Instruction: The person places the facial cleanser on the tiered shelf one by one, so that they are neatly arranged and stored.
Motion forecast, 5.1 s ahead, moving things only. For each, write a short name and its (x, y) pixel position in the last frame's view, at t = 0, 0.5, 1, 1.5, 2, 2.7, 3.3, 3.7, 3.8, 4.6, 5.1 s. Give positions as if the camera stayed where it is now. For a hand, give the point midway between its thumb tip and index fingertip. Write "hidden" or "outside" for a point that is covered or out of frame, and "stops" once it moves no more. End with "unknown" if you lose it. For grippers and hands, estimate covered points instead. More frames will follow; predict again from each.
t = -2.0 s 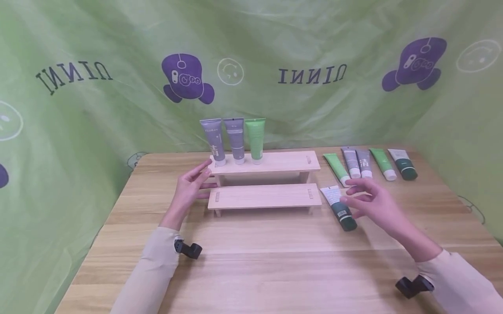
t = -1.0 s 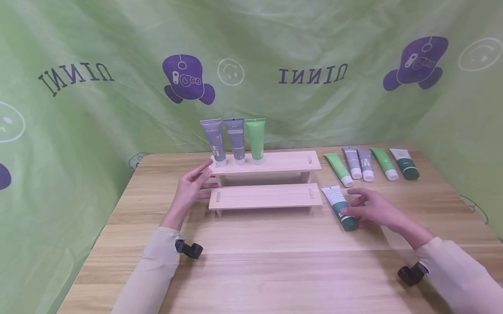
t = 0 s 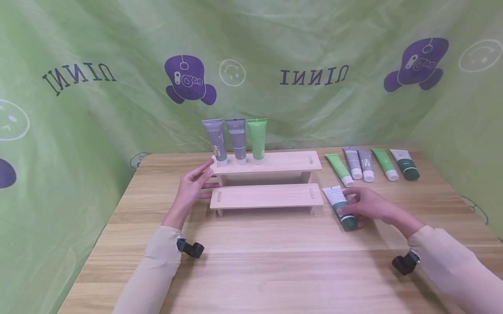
white and dark green tube with dense text: (340, 208) (340, 208) (343, 205) (341, 181) (329, 159) (297, 143) (286, 139) (282, 140) stops
right hand: (342, 204) (343, 206) (345, 201) (344, 177) (333, 154) (301, 141) (290, 137) (285, 139) (285, 139) stops

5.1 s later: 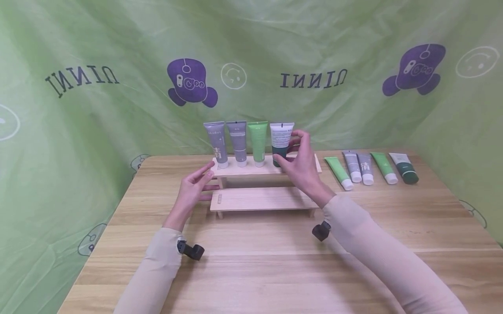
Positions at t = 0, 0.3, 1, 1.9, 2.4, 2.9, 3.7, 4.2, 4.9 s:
light green tube with white cap: (340, 173) (340, 173) (340, 173) (340, 173) (340, 173) (343, 170) (341, 171) (340, 170) (342, 154)
right hand: (283, 145) (284, 145) (331, 132) (345, 160) (343, 163) (342, 172) (341, 174) (340, 171) (342, 153)

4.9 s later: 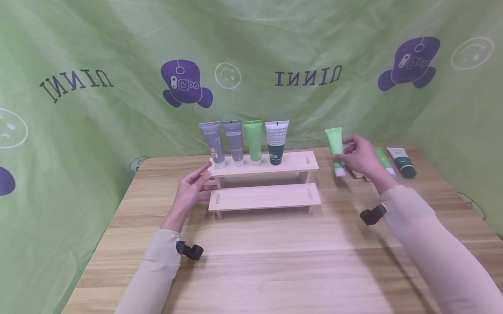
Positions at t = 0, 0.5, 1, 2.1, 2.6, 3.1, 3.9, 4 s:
light green tube with white cap: (336, 151) (335, 142) (324, 139) (302, 141) stops
right hand: (339, 150) (338, 141) (327, 138) (304, 141) (304, 141) (304, 142) (325, 143) (337, 141)

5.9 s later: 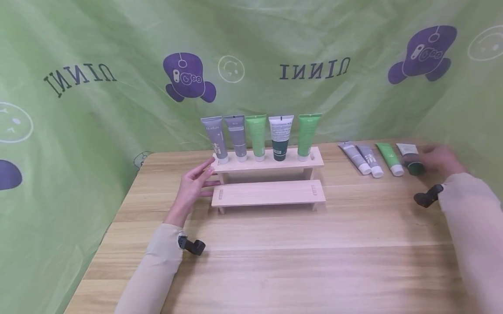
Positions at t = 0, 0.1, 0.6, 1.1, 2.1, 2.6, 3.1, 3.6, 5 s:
white and dark green tube: (411, 159) (411, 159) (412, 159) (406, 154) (393, 144) (360, 155) (310, 175) (262, 180) (221, 178)
right hand: (420, 155) (420, 156) (415, 166) unknown

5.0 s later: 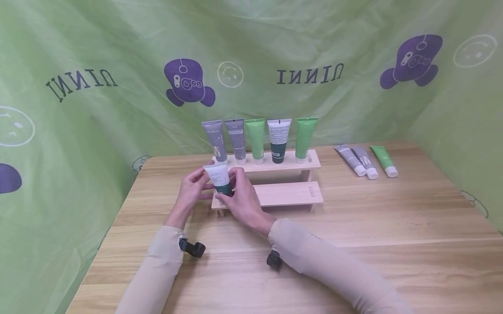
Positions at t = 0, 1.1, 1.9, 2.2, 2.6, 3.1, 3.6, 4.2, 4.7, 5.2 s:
right hand: (222, 186) (228, 188) (315, 177) (359, 171) (393, 159) (403, 156) (401, 158) (386, 166) (387, 165) (382, 161)

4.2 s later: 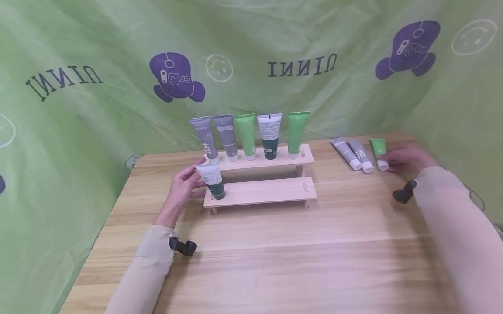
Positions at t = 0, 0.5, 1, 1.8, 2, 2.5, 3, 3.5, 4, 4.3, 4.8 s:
light green tube with white cap: (380, 154) (381, 153) (377, 149) (366, 148) (355, 156) (311, 177) (263, 183) (236, 174) (231, 171) (230, 176) (233, 178)
right hand: (382, 160) (383, 159) (377, 155) (371, 154) (359, 163) (315, 185) (269, 192) (243, 182) (235, 179) (235, 183) (237, 185)

